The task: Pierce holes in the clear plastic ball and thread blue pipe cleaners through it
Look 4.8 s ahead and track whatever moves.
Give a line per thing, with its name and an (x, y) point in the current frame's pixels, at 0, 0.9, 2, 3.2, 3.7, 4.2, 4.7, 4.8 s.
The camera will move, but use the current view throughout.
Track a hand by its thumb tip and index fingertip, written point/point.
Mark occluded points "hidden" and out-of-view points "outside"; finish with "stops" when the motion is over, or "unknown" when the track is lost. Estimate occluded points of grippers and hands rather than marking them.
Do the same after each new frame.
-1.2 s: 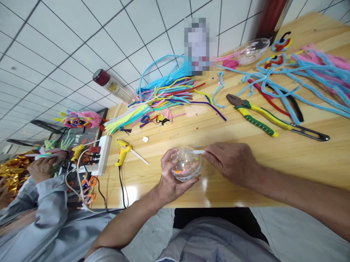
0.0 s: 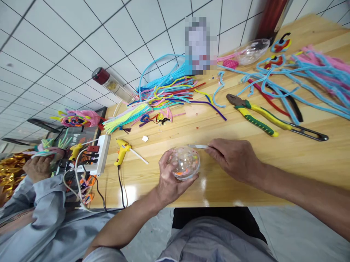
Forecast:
clear plastic ball: (185, 163) (185, 162) (186, 163) (186, 164) (177, 157) (175, 163) (175, 165) (175, 166)
slim silver craft knife: (205, 147) (199, 156) (204, 148) (205, 152) (212, 128) stops
left hand: (195, 174)/(178, 162) (194, 171)/(180, 160) (193, 173)/(181, 164) (194, 174)/(181, 164) (187, 168)/(164, 150) (187, 169)/(170, 162) (187, 171)/(170, 167) (187, 172)/(168, 170)
right hand: (207, 148)/(212, 151) (201, 156)/(207, 160) (205, 149)/(210, 152) (206, 153)/(211, 155) (214, 130)/(215, 132) (185, 164)/(178, 153) (180, 170)/(178, 144) (176, 176)/(176, 143)

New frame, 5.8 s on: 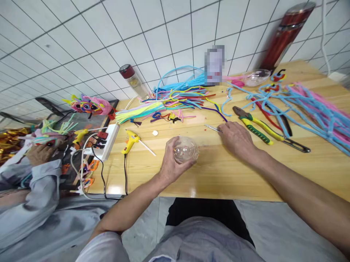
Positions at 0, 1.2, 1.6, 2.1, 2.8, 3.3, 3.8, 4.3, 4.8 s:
clear plastic ball: (185, 151) (190, 145) (187, 143) (201, 160) (195, 150) (189, 145) stops
slim silver craft knife: (216, 130) (210, 138) (210, 139) (210, 134) (211, 130) (211, 132) (205, 145) stops
left hand: (194, 161)/(178, 137) (197, 153)/(183, 133) (195, 149)/(181, 133) (196, 176)/(199, 137) (195, 159)/(191, 134) (197, 155)/(184, 133) (198, 156)/(181, 135) stops
right hand: (221, 131)/(220, 132) (210, 141)/(205, 139) (212, 141)/(205, 138) (211, 137)/(213, 147) (212, 137)/(206, 141) (214, 138)/(207, 140) (207, 146)/(205, 148) stops

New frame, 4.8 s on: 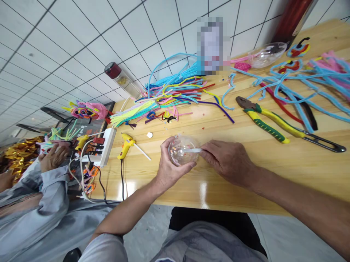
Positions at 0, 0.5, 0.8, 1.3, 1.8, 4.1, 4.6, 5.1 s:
slim silver craft knife: (198, 151) (203, 140) (198, 150) (203, 141) (214, 121) outside hidden hidden
left hand: (194, 164)/(173, 139) (195, 166)/(173, 141) (196, 166)/(174, 141) (196, 167)/(174, 141) (187, 154)/(170, 137) unknown
right hand: (201, 152)/(203, 153) (207, 142)/(209, 147) (201, 152)/(205, 154) (206, 144)/(209, 148) (215, 124)/(214, 128) outside unknown

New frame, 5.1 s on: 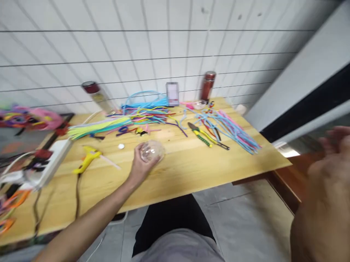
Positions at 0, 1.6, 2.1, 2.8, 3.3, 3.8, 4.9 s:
clear plastic ball: (152, 151) (154, 151) (150, 153) (157, 146) (162, 147) stops
right hand: (270, 138)/(271, 135) (152, 153)/(156, 144) (160, 143)/(159, 147) (163, 137)/(156, 137) (168, 136)/(161, 138) stops

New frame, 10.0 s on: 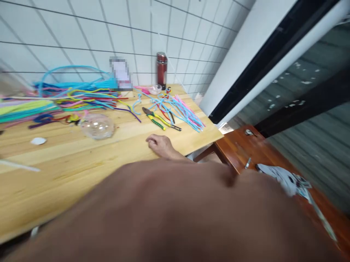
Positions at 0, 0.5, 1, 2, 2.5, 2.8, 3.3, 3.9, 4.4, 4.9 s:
clear plastic ball: (97, 126) (97, 126) (97, 126) (106, 132) (99, 136) (99, 136) (98, 136) (93, 129) stops
blue pipe cleaner: hidden hidden hidden hidden hidden hidden (168, 74) (102, 120) (90, 153) (106, 144)
right hand: (152, 140)/(146, 140) (150, 141)/(149, 141) (149, 145)/(147, 145) (104, 127)/(111, 123) (167, 107)/(170, 108) unknown

